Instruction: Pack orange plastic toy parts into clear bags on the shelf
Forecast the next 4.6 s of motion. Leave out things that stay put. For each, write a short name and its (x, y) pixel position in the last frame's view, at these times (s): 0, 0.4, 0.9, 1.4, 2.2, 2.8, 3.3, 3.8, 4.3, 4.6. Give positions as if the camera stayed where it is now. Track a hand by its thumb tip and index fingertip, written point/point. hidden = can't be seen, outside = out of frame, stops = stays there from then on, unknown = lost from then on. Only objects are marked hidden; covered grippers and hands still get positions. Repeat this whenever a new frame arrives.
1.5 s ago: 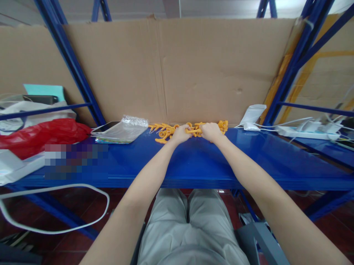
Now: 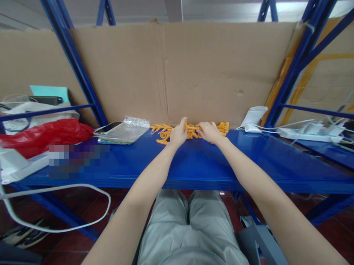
orange plastic T-handle: (188, 127) (188, 127) (186, 127) (185, 128) (186, 128) (187, 128) (187, 128) (191, 128) (192, 130) (198, 120)
orange plastic socket cap: (199, 128) (200, 129) (200, 126) (216, 118) (235, 135) hidden hidden hidden hidden hidden
left hand: (186, 130)/(187, 118) (187, 130)/(187, 118) (187, 130)/(183, 118) (185, 131)/(183, 118) (186, 131)/(184, 119) (187, 131)/(184, 119) (188, 130)/(184, 119) (191, 132)/(189, 120) (189, 132)/(193, 122) (191, 129)/(190, 119)
right hand: (198, 130)/(196, 128) (200, 131)/(199, 127) (203, 127)/(201, 124) (214, 118)/(215, 116) (236, 132)/(236, 129) (229, 135)/(226, 134) (224, 132)/(225, 131) (199, 124)/(203, 132) (196, 137)/(198, 140) (196, 129)/(201, 131)

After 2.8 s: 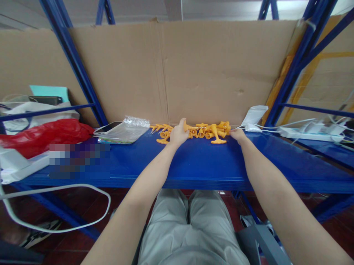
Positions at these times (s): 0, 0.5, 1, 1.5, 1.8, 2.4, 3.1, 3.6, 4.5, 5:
orange plastic T-handle: (187, 127) (187, 127) (191, 128) (193, 129) (198, 120) (203, 118) (197, 117) (193, 127) (159, 120) (158, 125)
left hand: (187, 131)/(185, 119) (188, 130)/(184, 119) (191, 132)/(189, 119) (189, 132)/(193, 122) (191, 129)/(190, 119) (200, 135)/(200, 138) (197, 131)/(197, 137) (194, 131)/(194, 135) (157, 122)/(159, 123) (155, 126)/(157, 128)
right hand: (229, 134)/(226, 134) (224, 131)/(225, 131) (199, 124)/(203, 132) (196, 136)/(198, 140) (196, 129)/(201, 131) (195, 125)/(201, 129) (202, 124)/(200, 121) (215, 136)/(213, 137) (215, 138)/(212, 139) (215, 138)/(213, 140)

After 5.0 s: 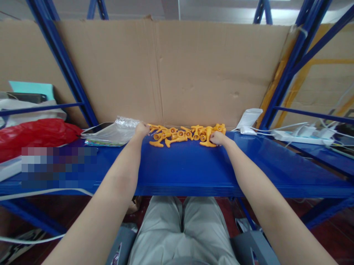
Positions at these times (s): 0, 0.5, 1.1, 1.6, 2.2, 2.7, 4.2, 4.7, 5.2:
orange T-handle with socket cap: hidden hidden (209, 130) (210, 122) (195, 125) (185, 128) (187, 125) (189, 129) (192, 126)
left hand: (148, 128)/(150, 129) (149, 129)/(149, 129) (149, 131)/(150, 129) (182, 126)/(183, 124) (186, 130)/(187, 122) (174, 127)/(181, 119) unknown
right hand: (210, 140)/(208, 143) (209, 134)/(208, 128) (205, 136)/(210, 128) (204, 125)/(209, 119) (195, 121)/(196, 123) (188, 134)/(192, 133) (194, 125)/(194, 124) (189, 137)/(191, 139) (193, 138)/(197, 140)

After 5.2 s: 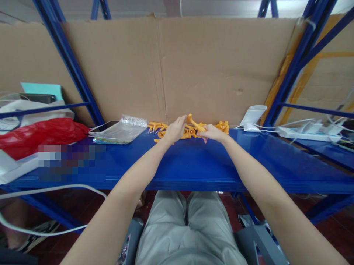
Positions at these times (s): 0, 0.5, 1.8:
right hand: (197, 135)/(200, 137) (194, 136)/(198, 138) (199, 129)/(200, 127)

